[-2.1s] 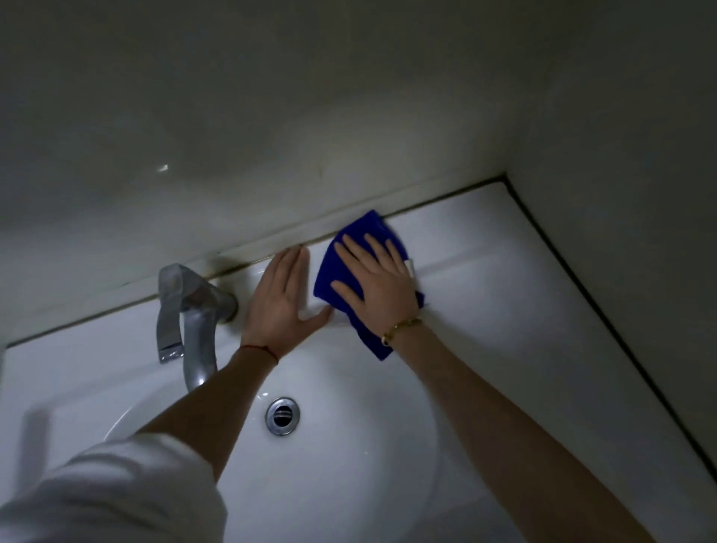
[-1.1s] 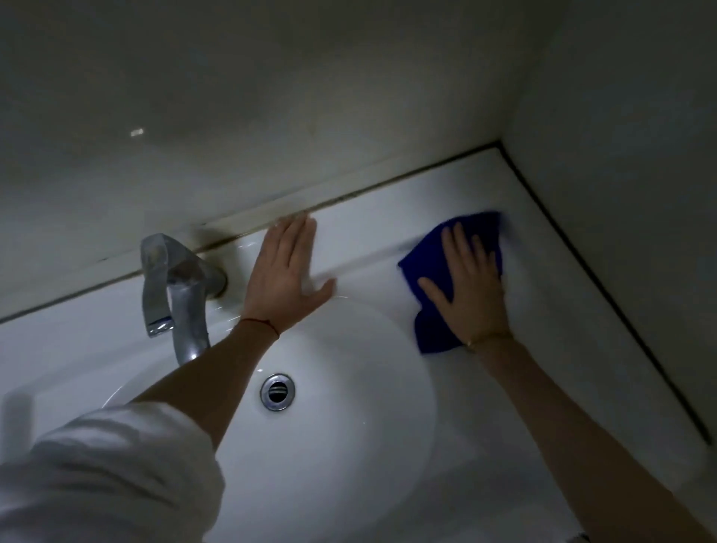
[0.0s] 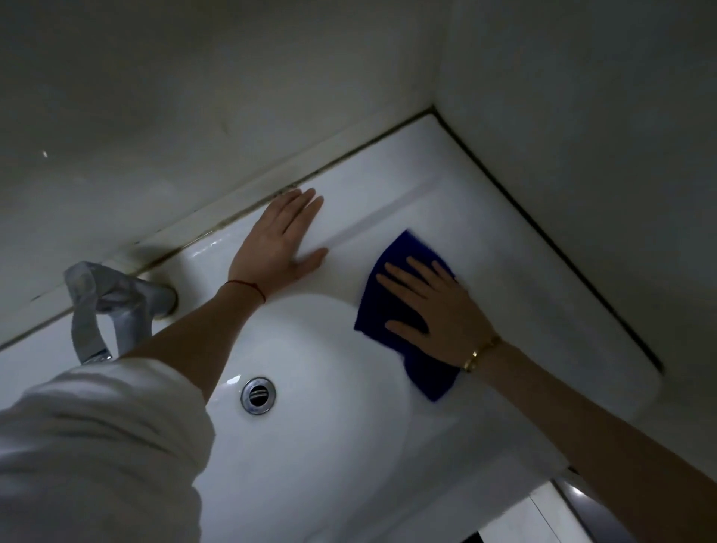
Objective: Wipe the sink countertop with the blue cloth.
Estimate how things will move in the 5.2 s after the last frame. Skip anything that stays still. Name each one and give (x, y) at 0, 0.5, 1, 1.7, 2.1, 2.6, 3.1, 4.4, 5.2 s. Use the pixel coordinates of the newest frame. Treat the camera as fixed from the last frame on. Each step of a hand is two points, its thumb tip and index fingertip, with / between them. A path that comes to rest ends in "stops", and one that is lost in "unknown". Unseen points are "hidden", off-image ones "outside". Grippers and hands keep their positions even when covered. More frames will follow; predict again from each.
blue cleaning cloth: (410, 309) (412, 325) (425, 351) (459, 299) (415, 300) (407, 299) (403, 279) (415, 326) (470, 347)
right hand: (390, 318)/(386, 273) (392, 332)/(386, 289) (401, 350)/(419, 305) (427, 290)/(459, 254) (389, 302)/(394, 262) (384, 296)/(383, 262) (381, 278)/(381, 247) (388, 324)/(396, 286) (446, 337)/(466, 301)

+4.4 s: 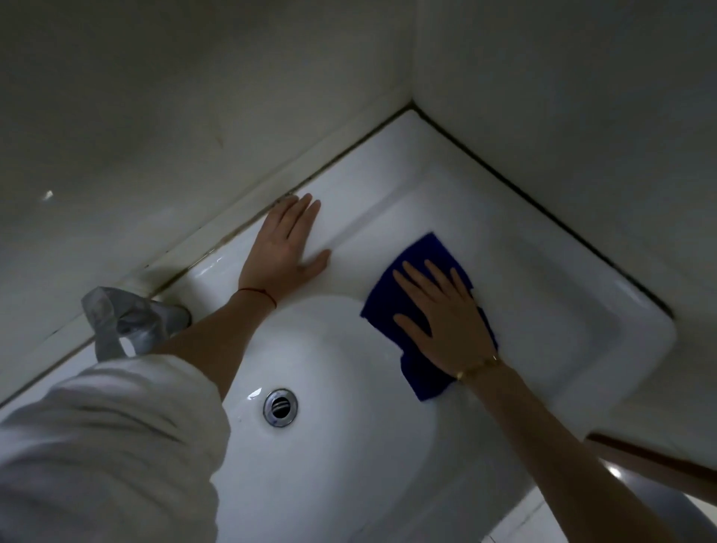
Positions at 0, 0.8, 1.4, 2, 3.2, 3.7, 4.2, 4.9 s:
blue cleaning cloth: (426, 310) (483, 322) (418, 307) (432, 285) (422, 259) (460, 261) (451, 284) (457, 263)
right hand: (399, 312)/(402, 275) (458, 316)/(472, 279) (396, 310)/(391, 275) (411, 286)/(408, 254) (401, 259)/(403, 227) (437, 258)/(443, 224) (428, 284)/(428, 248) (432, 263)/(438, 228)

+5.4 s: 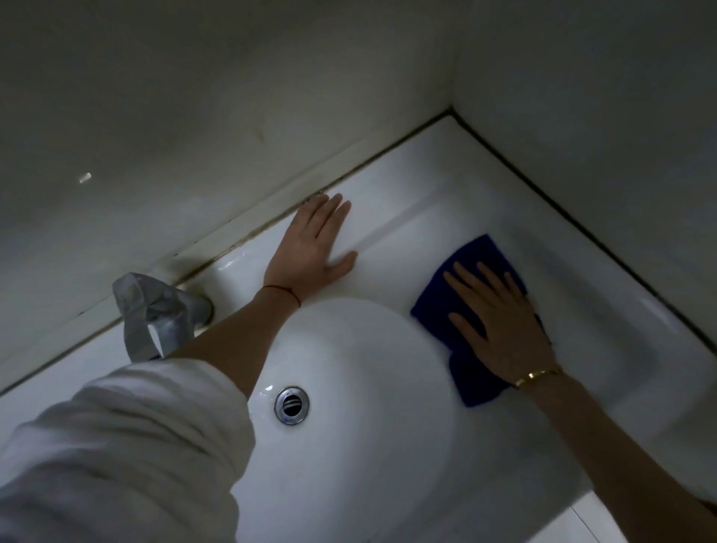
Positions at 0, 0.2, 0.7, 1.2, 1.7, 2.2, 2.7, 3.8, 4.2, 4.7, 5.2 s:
blue cleaning cloth: (476, 313) (491, 280) (564, 363) (638, 400) (631, 411) (616, 422) (614, 425) (536, 487) (539, 485) (523, 504) (494, 526)
left hand: (352, 246)/(339, 203) (352, 247)/(339, 202) (442, 305)/(448, 264) (502, 351)/(506, 305) (501, 354)/(504, 308) (523, 370)/(530, 324) (522, 370)/(528, 326) (488, 428)/(490, 372) (441, 459)/(448, 404) outside outside
right hand: (454, 311)/(452, 274) (469, 272)/(475, 241) (569, 363)/(555, 329) (631, 374)/outside (625, 378)/outside (616, 390)/(679, 413) (619, 395)/(686, 421) (529, 455)/(580, 482) (531, 453)/(584, 478) (512, 471)/(578, 497) (489, 498)/(574, 524)

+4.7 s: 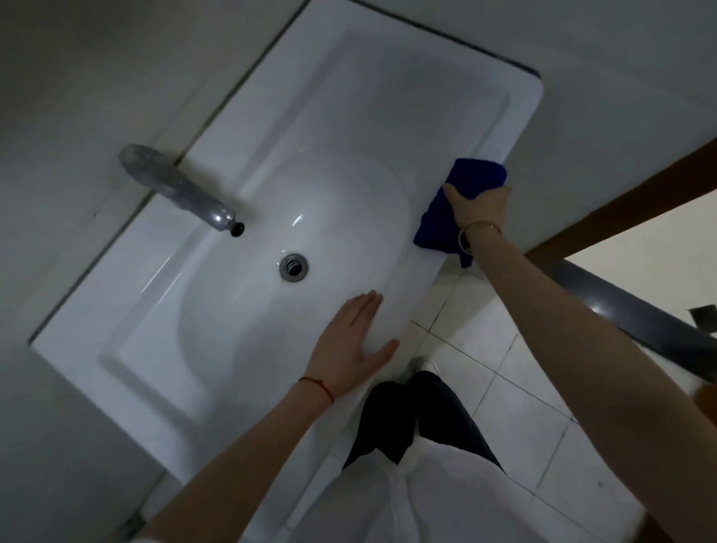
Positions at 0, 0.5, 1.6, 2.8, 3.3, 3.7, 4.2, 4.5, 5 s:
blue cleaning cloth: (460, 206) (449, 227) (418, 271) (348, 393) (354, 376) (388, 320) (384, 327) (405, 290) (416, 276)
left hand: (395, 341)/(376, 293) (395, 349)/(365, 308) (377, 372)/(354, 336) (317, 477)/(301, 416) (316, 475)/(301, 417) (313, 473)/(296, 420) stops
right hand: (443, 179)/(490, 189) (436, 200)/(492, 204) (401, 250)/(462, 253) (326, 377)/(379, 370) (337, 355)/(395, 354) (368, 297)/(425, 303) (366, 305)/(420, 309) (387, 270)/(451, 275) (397, 254)/(463, 260)

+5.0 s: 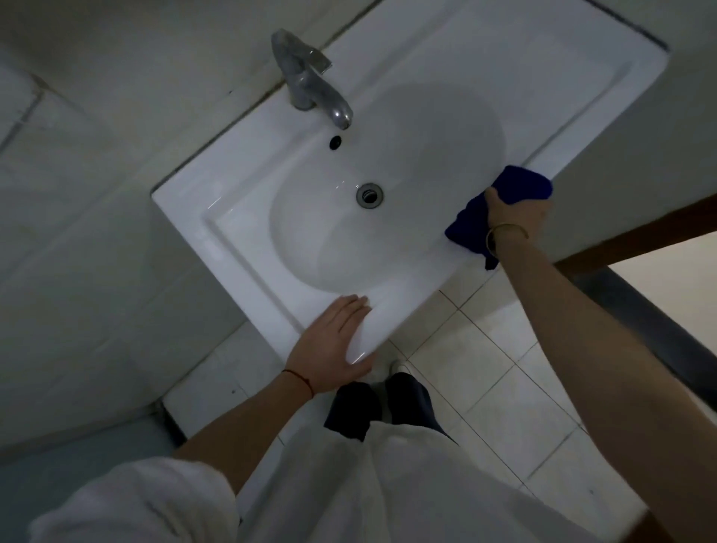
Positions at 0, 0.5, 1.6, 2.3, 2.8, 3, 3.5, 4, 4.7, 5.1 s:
blue cleaning cloth: (500, 212) (458, 252) (467, 244) (374, 325) (352, 342) (320, 370) (324, 366) (396, 305) (346, 319) (309, 295)
left hand: (372, 351)/(364, 306) (373, 349)/(365, 305) (364, 347)/(362, 306) (274, 310)/(295, 283) (272, 312)/(294, 283) (272, 312)/(294, 282) (271, 312)/(294, 282) (272, 312)/(294, 283) (249, 268)/(228, 239) (235, 262)/(212, 248)
right hand: (491, 183)/(547, 207) (450, 225)/(501, 242) (458, 215)/(511, 233) (363, 301)/(409, 317) (345, 317)/(391, 341) (319, 346)/(354, 369) (323, 339)/(363, 364) (391, 280)/(443, 298) (317, 321)/(312, 293) (293, 291)/(277, 271)

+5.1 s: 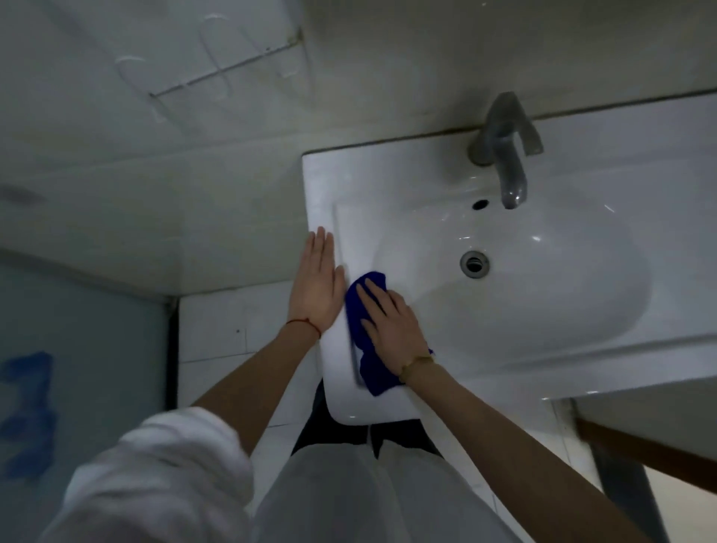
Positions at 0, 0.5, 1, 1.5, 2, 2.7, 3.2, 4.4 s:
blue cleaning cloth: (376, 330) (375, 279) (377, 192) (408, 174) (431, 170) (409, 172) (435, 172) (399, 176)
left hand: (337, 264)/(323, 236) (334, 255)/(324, 227) (337, 221)/(317, 196) (335, 228)/(316, 194) stops
right hand: (366, 319)/(362, 290) (360, 266)/(363, 240) (380, 177)/(385, 158) (388, 161)/(411, 143) (408, 164)/(424, 145) (379, 170)/(392, 146) (403, 171)/(419, 144) (365, 174)/(378, 149)

